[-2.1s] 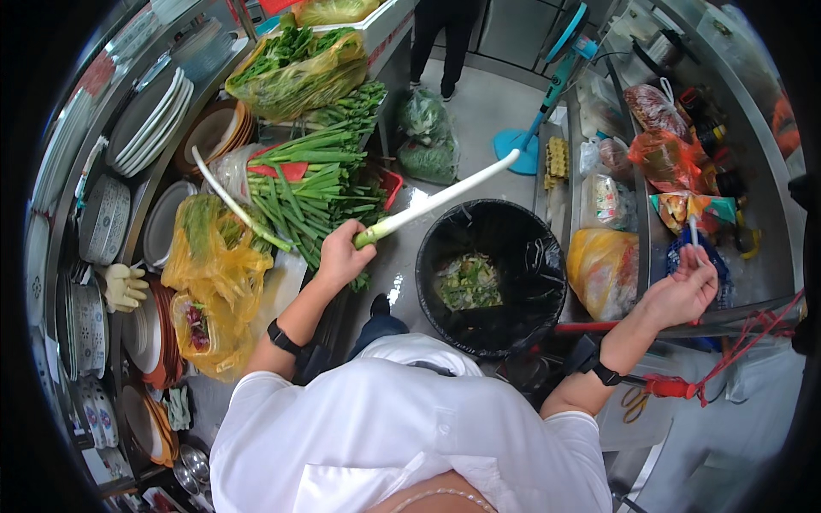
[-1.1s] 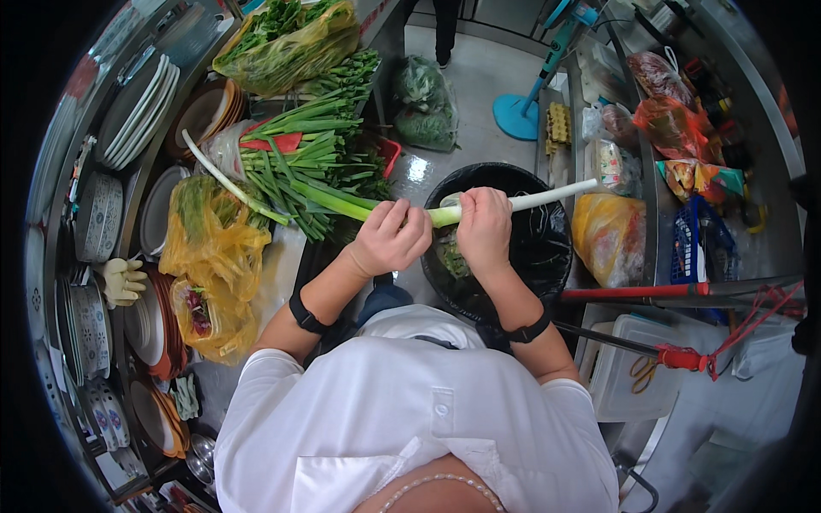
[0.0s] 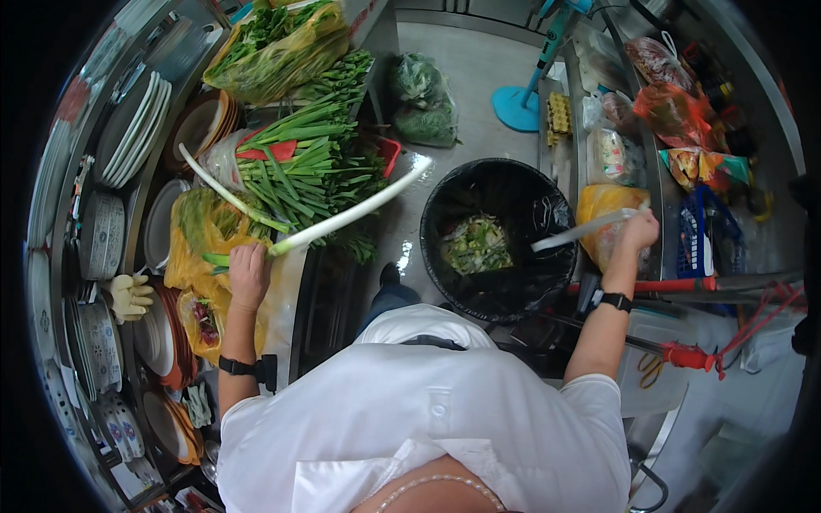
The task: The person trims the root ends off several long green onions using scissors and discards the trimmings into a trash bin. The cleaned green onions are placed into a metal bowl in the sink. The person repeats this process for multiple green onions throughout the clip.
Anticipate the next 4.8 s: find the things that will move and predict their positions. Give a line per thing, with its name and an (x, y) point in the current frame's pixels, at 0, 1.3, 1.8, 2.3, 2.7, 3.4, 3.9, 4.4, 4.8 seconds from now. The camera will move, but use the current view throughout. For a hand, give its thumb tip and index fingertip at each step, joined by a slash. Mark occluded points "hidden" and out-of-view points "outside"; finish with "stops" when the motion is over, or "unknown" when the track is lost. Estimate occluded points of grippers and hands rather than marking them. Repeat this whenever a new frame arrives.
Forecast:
long green onion: (321, 230) (355, 156) (379, 169) (443, 228) (453, 226) (430, 233) (420, 214) (395, 219) (404, 254)
yellow-handled scissors: (654, 364) (654, 364) (654, 364) (658, 367) (646, 370) (491, 309) (502, 301) (492, 292) (489, 275)
left hand: (270, 256)/(266, 245) (343, 211)/(340, 209) (397, 153)/(406, 162) (412, 185)/(424, 207) (404, 179)/(423, 202) (397, 186)/(401, 204) (398, 178)/(408, 196) (415, 213)/(422, 213) (438, 250)/(440, 248)
right hand: (648, 211)/(639, 207) (529, 240)/(527, 247) (524, 286)/(531, 276) (652, 367)/(659, 376) (640, 367)/(634, 375) (472, 315)/(474, 297) (482, 297)/(492, 312) (477, 292)/(484, 298) (474, 272)/(473, 286)

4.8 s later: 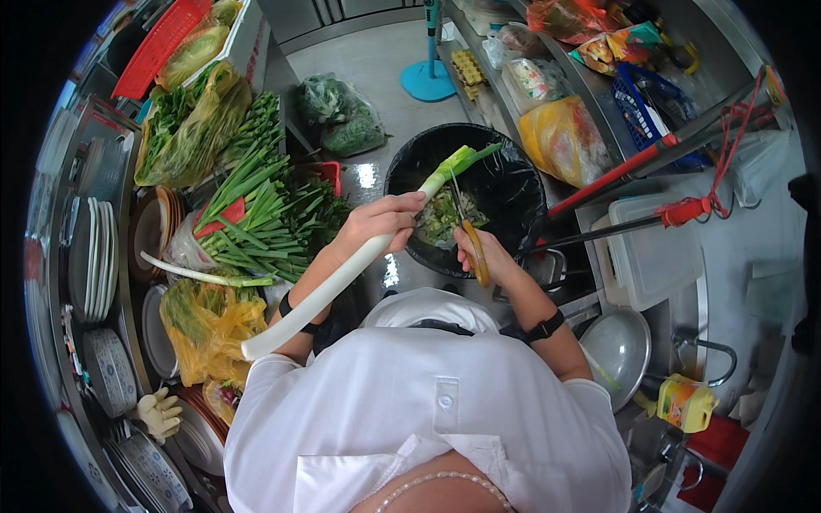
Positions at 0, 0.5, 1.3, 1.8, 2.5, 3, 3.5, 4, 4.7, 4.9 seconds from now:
long green onion: (380, 241) (370, 198) (381, 232) (347, 189) (531, 221) (617, 360) hidden hidden hidden hidden
long green onion: (205, 277) (205, 277) (205, 277) (205, 277) (205, 277) (205, 277) (205, 277) (202, 276) (378, 116) (427, 111)
yellow-handled scissors: (467, 228) (469, 228) (460, 217) (490, 216) (550, 326) (550, 349) (659, 299) (655, 266) stops
left hand: (408, 225)/(409, 223) (374, 187)/(381, 189) (398, 232)/(398, 226) (348, 178)/(357, 182) (521, 204)/(528, 217) (542, 329)/(551, 323) (378, 245)/(374, 240) (249, 277)/(242, 289) (380, 214)/(383, 189) (408, 208)/(409, 198)
right hand: (452, 234)/(458, 248) (459, 233)/(463, 254) (449, 217)/(462, 247) (478, 217)/(479, 240) (538, 318)/(526, 333) (537, 343)/(531, 355) (654, 292)/(650, 312) (666, 256)/(684, 276) (392, 191)/(392, 174) (410, 193)/(413, 188)

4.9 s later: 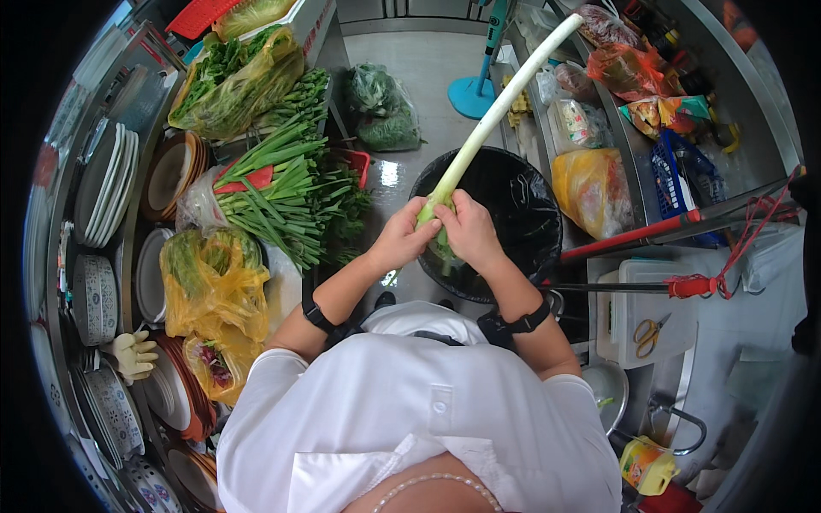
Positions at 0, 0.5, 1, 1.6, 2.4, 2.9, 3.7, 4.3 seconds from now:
long green onion: (480, 133) (426, 174) (430, 148) (514, 158) (532, 163) (458, 192) (437, 179) (458, 219)
left hand: (436, 221)/(438, 211) (362, 246)/(368, 249) (396, 225)/(396, 217) (447, 219)/(442, 200) (428, 220)/(438, 198) (355, 258)/(354, 245) (376, 232)/(373, 217) (404, 245)/(403, 228)
right hand: (441, 206)/(445, 203) (595, 195)/(594, 198) (442, 216)/(445, 213) (455, 197)/(451, 207) (483, 197)/(467, 191) (675, 181)/(658, 158) (453, 236)/(461, 210) (426, 212)/(429, 211)

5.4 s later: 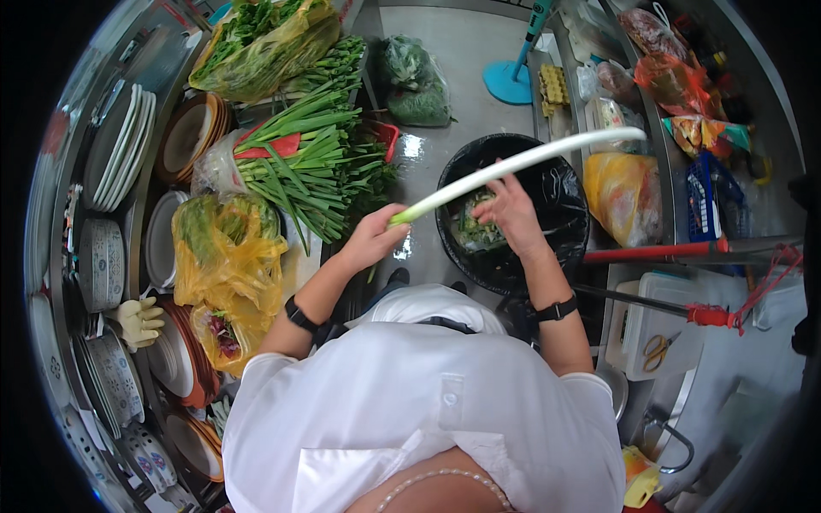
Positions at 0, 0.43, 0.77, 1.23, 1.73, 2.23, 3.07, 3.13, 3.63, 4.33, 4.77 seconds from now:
long green onion: (494, 171) (597, 213) (663, 340) (595, 415) hidden hidden hidden hidden hidden hidden hidden
bunch of green onions: hidden hidden hidden hidden hidden hidden (330, 103) (330, 100) (317, 102) (359, 78) (425, 107)
left hand: (402, 232)/(404, 219) (462, 231)/(472, 228) (462, 231)/(469, 233) (465, 223)/(468, 219) (380, 145)/(383, 144) (295, 92)/(294, 90) (306, 100)/(307, 104) (305, 100)/(306, 105) (289, 94)/(288, 100) (345, 62)/(353, 72) (420, 92)/(428, 97)
right hand: (495, 197)/(495, 176) (626, 203)/(617, 201) (683, 351)/(683, 349) (639, 427)/(636, 427) (626, 327)/(625, 330) (712, 282)/(714, 290) (547, 310)/(550, 321) (545, 312)/(547, 323) (535, 325)/(537, 337) (536, 322)/(539, 331) (550, 241)/(554, 240)

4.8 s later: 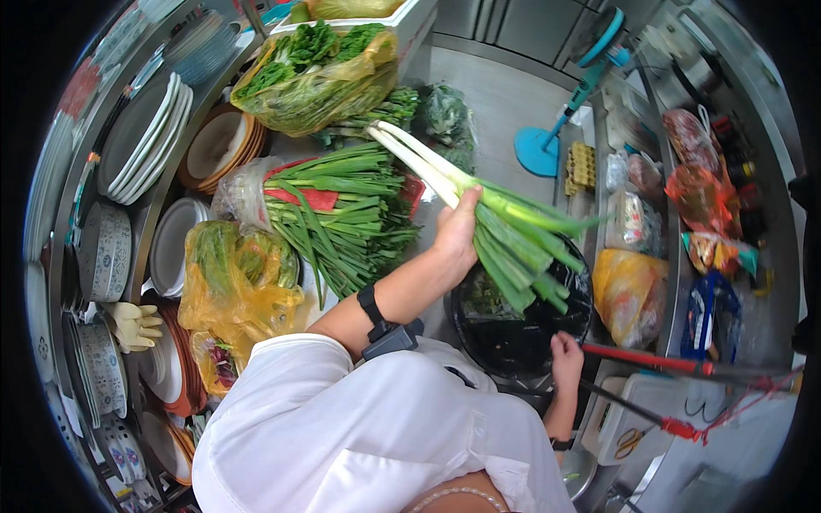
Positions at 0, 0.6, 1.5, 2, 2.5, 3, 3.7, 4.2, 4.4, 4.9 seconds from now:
yellow-handled scissors: (632, 440) (632, 440) (632, 440) (630, 434) (544, 401) (557, 388) (557, 386) (549, 388) (543, 387) (540, 387)
bunch of green onions: (472, 199) (588, 301) (514, 294) (478, 314) (468, 316) (464, 313) (461, 326) (452, 328) (451, 329) (446, 317)
left hand: (474, 188)/(478, 191) (511, 344)/(518, 319) (476, 310)/(481, 290) (461, 325)/(467, 310) (453, 324)/(461, 314) (448, 314)/(457, 303) (452, 322)/(465, 315) (434, 332)/(454, 318) (433, 334)/(453, 323) (437, 324)/(446, 315)
right hand: (555, 339)/(558, 337) (630, 315)/(637, 281) (566, 404)/(568, 392) (622, 436)/(619, 442) (530, 410)/(534, 405) (552, 392)/(541, 392) (533, 405)/(550, 394) (525, 405)/(551, 388) (525, 393)/(542, 391) (522, 389)/(530, 393)

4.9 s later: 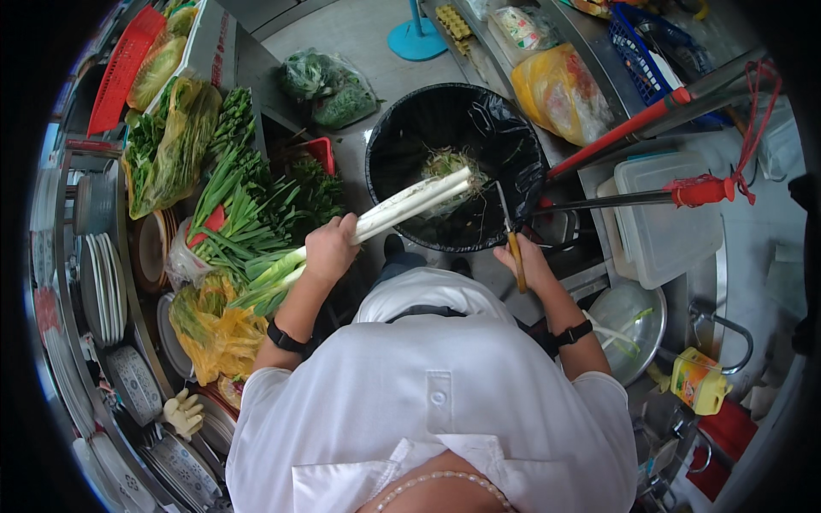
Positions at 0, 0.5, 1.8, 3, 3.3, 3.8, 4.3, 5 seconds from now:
yellow-handled scissors: (512, 237) (501, 238) (481, 229) (553, 145) (542, 151) (500, 189) (457, 224) (508, 236)
bunch of green onions: (357, 231) (365, 222) (374, 229) (395, 178) (368, 150) (266, 127) (274, 117) (283, 126)
left hand: (354, 242)/(350, 229) (357, 238)/(357, 218) (369, 252)/(371, 244) (381, 218)/(387, 199) (369, 187)/(372, 166) (238, 97)/(239, 101) (249, 97)/(250, 101) (243, 117)/(252, 116)
right hand: (492, 250)/(511, 250) (481, 250)/(505, 249) (465, 233)/(488, 235) (522, 136)/(508, 141) (506, 150)/(519, 152) (486, 198)/(497, 206) (450, 228)/(447, 240) (500, 250)/(507, 256)

